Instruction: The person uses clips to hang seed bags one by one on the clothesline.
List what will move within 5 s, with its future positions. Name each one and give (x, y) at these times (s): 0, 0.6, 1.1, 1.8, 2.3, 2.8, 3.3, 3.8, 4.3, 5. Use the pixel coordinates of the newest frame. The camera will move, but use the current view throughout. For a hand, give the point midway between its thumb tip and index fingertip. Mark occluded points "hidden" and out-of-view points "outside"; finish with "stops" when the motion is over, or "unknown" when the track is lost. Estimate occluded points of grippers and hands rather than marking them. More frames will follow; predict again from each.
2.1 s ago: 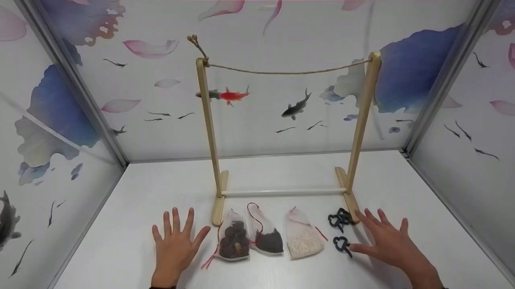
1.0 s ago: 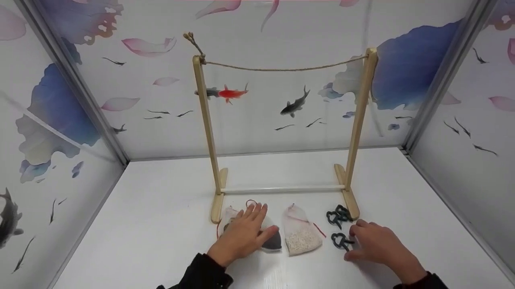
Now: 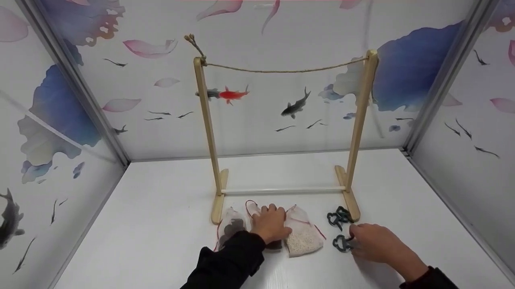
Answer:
mesh bag of white seeds: (303, 234) (301, 232) (302, 222) (306, 153) (300, 110) (312, 96) (313, 100) (311, 99) (308, 104) (319, 112)
dark green plastic clip: (343, 243) (344, 242) (350, 225) (354, 143) (355, 89) (347, 64) (335, 67) (332, 63) (327, 73) (328, 80)
left hand: (289, 226) (288, 225) (299, 206) (303, 136) (299, 89) (310, 74) (315, 77) (310, 74) (310, 82) (308, 101)
right hand: (355, 247) (355, 246) (361, 225) (367, 151) (368, 97) (362, 63) (347, 65) (344, 60) (334, 75) (327, 77)

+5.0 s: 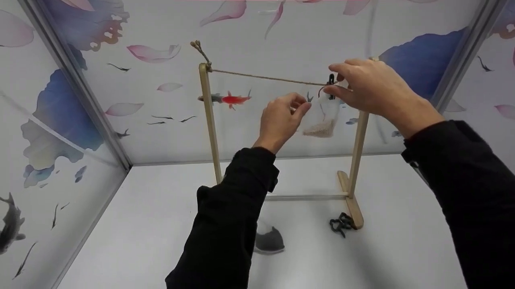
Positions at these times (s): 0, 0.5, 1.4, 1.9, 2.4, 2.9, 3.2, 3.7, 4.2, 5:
dark green plastic clip: (346, 220) (346, 220) (346, 220) (345, 220) (346, 220) (346, 220) (342, 213) (309, 210) (302, 219) (296, 216)
left hand: (312, 107) (306, 117) (298, 194) (301, 209) (303, 216) (303, 217) (300, 215) (299, 212) (305, 220) (303, 221)
right hand: (331, 83) (343, 109) (354, 207) (349, 219) (345, 226) (349, 223) (347, 219) (320, 214) (314, 222) (308, 219)

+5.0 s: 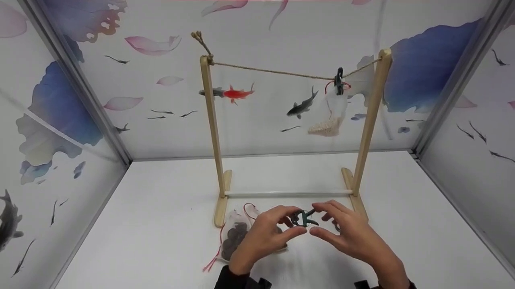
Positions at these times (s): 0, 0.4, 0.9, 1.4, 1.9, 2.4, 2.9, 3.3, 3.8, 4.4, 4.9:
mesh bag of black seeds: (254, 218) (254, 218) (254, 218) (254, 218) (254, 218) (254, 218) (254, 218) (275, 233) stops
dark green plastic clip: (303, 218) (308, 222) (310, 224) (311, 219) (316, 214) stops
left hand: (308, 221) (311, 225) (314, 228) (309, 221) (261, 204) (259, 221) (268, 225) (270, 226) (263, 233) (255, 229) (257, 228)
right hand: (313, 219) (318, 228) (320, 229) (324, 220) (330, 217) stops

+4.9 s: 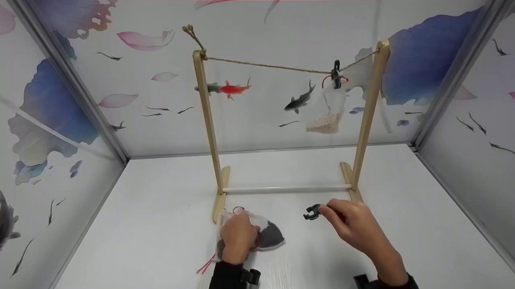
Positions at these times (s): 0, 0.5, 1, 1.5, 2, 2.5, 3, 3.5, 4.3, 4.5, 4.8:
mesh bag of black seeds: (268, 232) (274, 236) (273, 239) (278, 233) (281, 181) (284, 123) (290, 112) (292, 110) (292, 113) (293, 115) (293, 118)
dark green plastic clip: (313, 212) (313, 212) (313, 211) (312, 212) (325, 160) (320, 81) (310, 66) (306, 66) (304, 68) (302, 71) (300, 77)
left hand: (255, 224) (262, 231) (261, 233) (276, 219) (281, 167) (281, 113) (286, 102) (290, 100) (289, 105) (290, 108) (289, 114)
right hand: (327, 216) (327, 217) (327, 216) (327, 216) (340, 169) (339, 89) (324, 69) (316, 67) (308, 71) (304, 74) (301, 79)

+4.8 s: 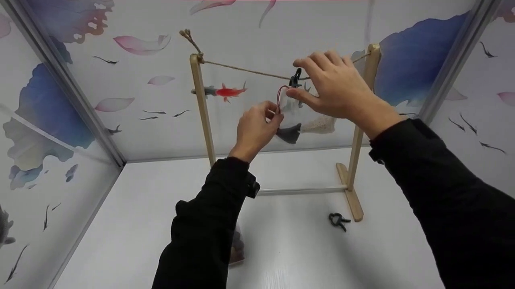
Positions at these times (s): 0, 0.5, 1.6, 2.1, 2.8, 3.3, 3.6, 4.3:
dark green plastic clip: (338, 221) (338, 221) (338, 221) (338, 221) (337, 221) (332, 225) (326, 221) (304, 233)
left hand: (285, 116) (282, 122) (282, 178) (287, 200) (303, 220) (301, 225) (299, 221) (307, 231)
right hand: (296, 81) (314, 95) (339, 190) (341, 214) (343, 228) (341, 231) (336, 225) (315, 235)

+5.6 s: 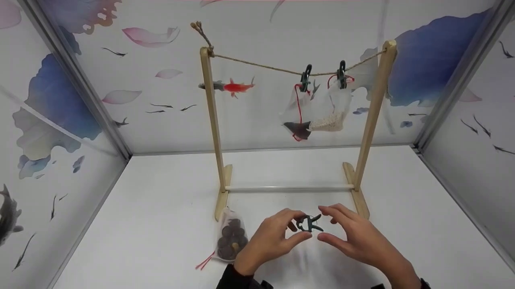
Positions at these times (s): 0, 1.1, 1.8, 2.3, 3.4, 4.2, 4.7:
dark green plastic clip: (308, 223) (320, 228) stops
left hand: (312, 226) (323, 232) (323, 231) (306, 218) (226, 215) (228, 227) (232, 221)

